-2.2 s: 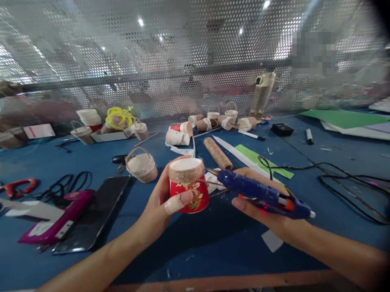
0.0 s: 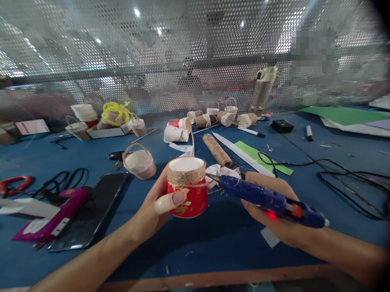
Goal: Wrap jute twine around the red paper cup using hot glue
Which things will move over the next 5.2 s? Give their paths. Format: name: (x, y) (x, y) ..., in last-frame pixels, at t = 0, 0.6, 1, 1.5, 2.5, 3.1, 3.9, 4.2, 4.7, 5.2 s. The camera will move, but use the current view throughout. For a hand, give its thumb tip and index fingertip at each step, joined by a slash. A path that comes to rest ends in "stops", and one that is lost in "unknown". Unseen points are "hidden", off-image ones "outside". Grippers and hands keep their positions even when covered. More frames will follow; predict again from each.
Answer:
red paper cup wrapped with twine: (188, 187) (198, 193) (200, 196) (205, 202) (207, 200) (207, 216) (203, 206) (208, 195) (206, 192) (198, 186)
blue hot glue gun: (268, 200) (268, 177) (269, 175) (260, 175) (253, 178) (245, 169) (263, 170) (260, 176) (251, 178) (262, 191)
spool of jute twine: (217, 151) (217, 151) (217, 151) (217, 151) (217, 151) (217, 151) (249, 145) (248, 150) stops
left hand: (185, 193)/(192, 162) (199, 196)/(200, 167) (202, 201)/(199, 170) (202, 205)/(203, 174) (210, 208)/(210, 169) (199, 227)/(215, 179) (191, 203)/(207, 166) (196, 181)/(208, 167) (198, 184)/(204, 166) (209, 191)/(196, 159)
right hand: (244, 200)/(256, 208) (228, 195)/(232, 190) (231, 188)/(238, 191) (227, 188)/(235, 189) (227, 190)/(233, 184) (225, 181)/(227, 169) (234, 177)/(232, 171) (230, 190)/(233, 177) (227, 192)/(229, 176) (232, 198)/(234, 189)

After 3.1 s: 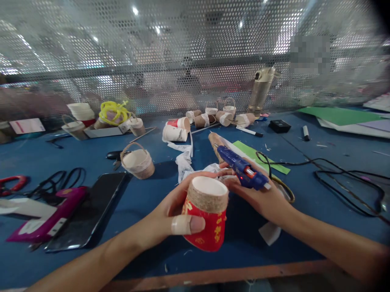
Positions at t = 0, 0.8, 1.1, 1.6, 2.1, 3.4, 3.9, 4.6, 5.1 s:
red paper cup wrapped with twine: (205, 214) (201, 205) (206, 194) (204, 191) (197, 185) (189, 180) (186, 180) (196, 188) (198, 187)
blue hot glue gun: (243, 168) (261, 169) (258, 175) (249, 177) (259, 189) (267, 215) (268, 208) (266, 179) (262, 181)
spool of jute twine: (217, 144) (247, 145) (246, 149) stops
left hand: (197, 225)/(213, 178) (189, 202)/(205, 165) (194, 180)/(206, 166) (197, 183)/(203, 165) (207, 190)/(195, 159) (201, 191)/(184, 153) (198, 185)/(182, 152) (200, 192)/(194, 159) (208, 189)/(196, 161)
right hand: (223, 180)/(225, 168) (232, 176)/(230, 170) (228, 189)/(231, 176) (225, 191)/(227, 175) (230, 197)/(232, 188) (244, 204)/(262, 212) (244, 205)/(260, 210) (231, 188)/(235, 180) (224, 199)/(230, 194)

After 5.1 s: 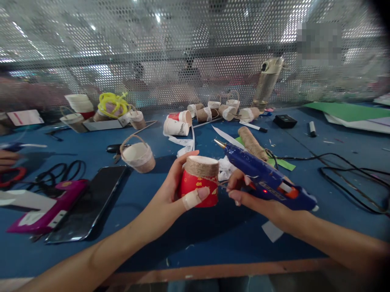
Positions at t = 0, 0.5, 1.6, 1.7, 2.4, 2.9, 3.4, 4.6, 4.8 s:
red paper cup wrapped with twine: (200, 182) (202, 187) (208, 195) (208, 195) (204, 187) (198, 183) (190, 178) stops
blue hot glue gun: (268, 177) (273, 171) (259, 170) (258, 170) (264, 172) (272, 186) (276, 199) (276, 210) (275, 201)
left hand: (211, 184)/(198, 155) (208, 190)/(203, 162) (211, 202)/(209, 167) (214, 204)/(211, 167) (211, 193)/(203, 157) (203, 183)/(199, 154) (193, 184)/(190, 146) (198, 186)/(190, 146) (195, 184)/(185, 148)
right hand: (227, 194)/(234, 190) (232, 186)/(240, 193) (227, 191)/(237, 195) (226, 194)/(238, 195) (227, 187)/(237, 182) (232, 196)/(237, 188) (240, 199)/(259, 208) (248, 201)/(264, 212) (246, 199)/(261, 205)

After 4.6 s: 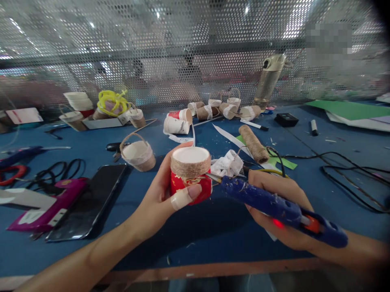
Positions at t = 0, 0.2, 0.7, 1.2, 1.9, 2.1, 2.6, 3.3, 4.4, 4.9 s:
red paper cup wrapped with twine: (191, 175) (190, 175) (189, 176) (190, 176) (199, 181) (201, 183) (204, 189) (207, 192) stops
blue hot glue gun: (278, 208) (276, 200) (278, 202) (284, 184) (274, 174) (281, 173) (279, 170) (268, 169) (257, 170) (263, 175)
left hand: (199, 185)/(191, 144) (197, 182)/(186, 146) (196, 183)/(191, 150) (193, 180)/(193, 148) (206, 187)/(198, 154) (208, 189)/(198, 157) (208, 193)/(206, 163) (211, 197)/(206, 164) (208, 192)/(202, 173) (214, 197)/(206, 177)
right hand: (250, 200)/(265, 211) (247, 198)/(263, 204) (247, 199)/(264, 206) (245, 186)/(260, 199) (232, 188)/(242, 183) (234, 187)/(246, 184) (234, 185)/(252, 183) (229, 185)/(238, 187) (225, 185)/(234, 183) (227, 192)/(231, 160)

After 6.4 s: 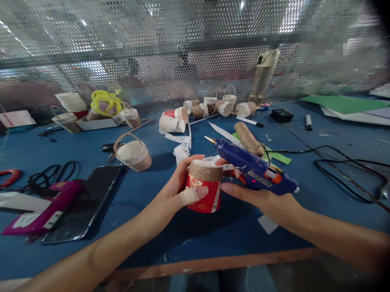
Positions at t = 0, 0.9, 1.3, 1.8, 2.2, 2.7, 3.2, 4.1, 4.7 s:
red paper cup wrapped with twine: (204, 187) (194, 178) (194, 177) (190, 183) (189, 173) (184, 176) (186, 176) (184, 171) (185, 171)
blue hot glue gun: (255, 168) (266, 179) (269, 174) (269, 156) (299, 183) (292, 171) (280, 199) (274, 206) (273, 204)
spool of jute twine: (249, 140) (249, 140) (249, 140) (241, 140) (235, 140) (235, 143) (256, 148) stops
left hand: (204, 186)/(204, 159) (203, 181)/(193, 150) (200, 184)/(192, 152) (185, 192)/(193, 150) (188, 174)/(194, 151) (187, 189)/(185, 143) (192, 192)/(185, 145) (201, 184)/(181, 143) (199, 183)/(182, 144)
right hand: (221, 186)/(229, 156) (227, 188)/(235, 180) (234, 177)/(237, 172) (235, 162)/(243, 167) (243, 187)/(248, 188) (244, 176)/(249, 163) (246, 195)/(262, 203) (247, 192)/(264, 201) (247, 191)/(263, 200)

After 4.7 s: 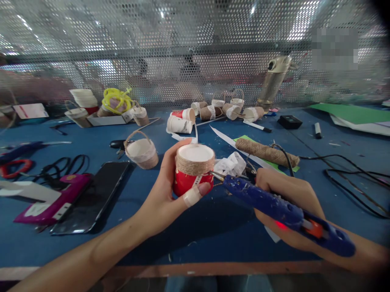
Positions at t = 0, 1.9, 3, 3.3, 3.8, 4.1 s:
red paper cup wrapped with twine: (194, 171) (204, 179) (204, 180) (205, 182) (207, 185) (209, 187)
blue hot glue gun: (283, 211) (281, 183) (292, 176) (280, 166) (272, 165) (269, 165)
left hand: (208, 184)/(192, 144) (215, 186)/(206, 155) (217, 183)/(206, 157) (217, 186)/(207, 159) (217, 191)/(211, 161) (217, 195)/(213, 163)
right hand: (255, 196)/(272, 207) (237, 187)/(252, 183) (243, 182)/(253, 182) (240, 176)/(250, 183) (238, 175)/(244, 181) (235, 177)/(244, 182)

